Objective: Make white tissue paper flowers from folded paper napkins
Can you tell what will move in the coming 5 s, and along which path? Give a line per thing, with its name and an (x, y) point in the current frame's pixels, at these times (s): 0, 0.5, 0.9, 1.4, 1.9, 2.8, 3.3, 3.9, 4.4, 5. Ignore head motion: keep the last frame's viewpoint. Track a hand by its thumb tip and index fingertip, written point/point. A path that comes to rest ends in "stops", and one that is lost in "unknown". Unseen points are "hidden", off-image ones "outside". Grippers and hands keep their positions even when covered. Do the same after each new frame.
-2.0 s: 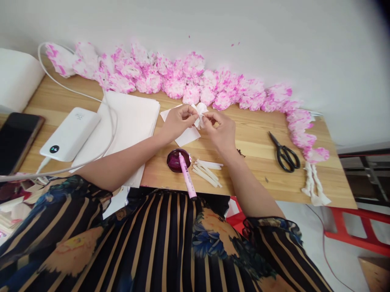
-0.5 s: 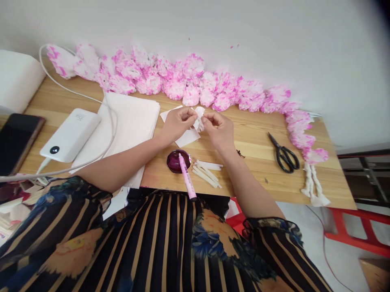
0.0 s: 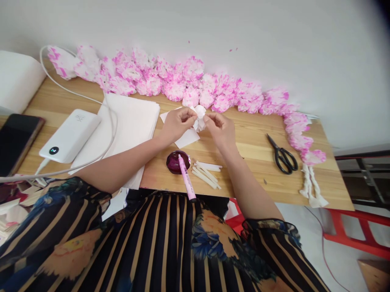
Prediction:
left hand: (196, 118)/(195, 121) (196, 119)/(193, 120) (198, 121)/(194, 122) (196, 118)/(193, 120) (197, 118)/(194, 122) (197, 118)/(193, 121) (196, 120)/(194, 123) (196, 119)/(194, 123) (200, 116)/(197, 121) (194, 118)/(193, 110)
right hand: (203, 118)/(201, 120) (203, 121)/(198, 122) (203, 119)/(199, 120) (202, 120)/(199, 122) (202, 120)/(197, 122) (203, 120)/(199, 120) (205, 117)/(201, 120) (203, 119)/(199, 121) (207, 115)/(204, 120) (208, 114)/(206, 112)

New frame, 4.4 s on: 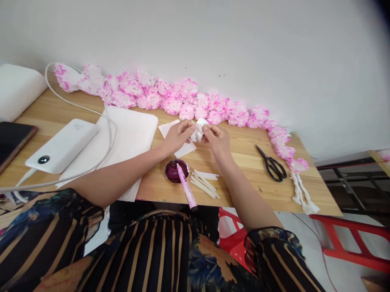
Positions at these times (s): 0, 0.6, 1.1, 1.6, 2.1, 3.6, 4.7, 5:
left hand: (197, 127)/(194, 132) (191, 129)/(190, 122) (197, 131)/(196, 131) (194, 131)/(193, 133) stops
right hand: (203, 127)/(200, 131) (204, 126)/(202, 124) (200, 131)/(196, 129) stops

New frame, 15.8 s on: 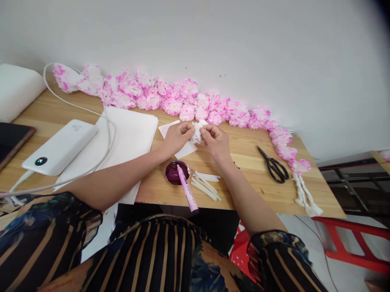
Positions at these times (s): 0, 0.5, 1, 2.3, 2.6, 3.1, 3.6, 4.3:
left hand: (194, 130)/(191, 134) (194, 128)/(191, 132) (196, 131)/(193, 135) (195, 130)/(190, 133) (194, 129)/(190, 132) (195, 126)/(190, 130) (194, 132)/(193, 128) (196, 129)/(194, 121)

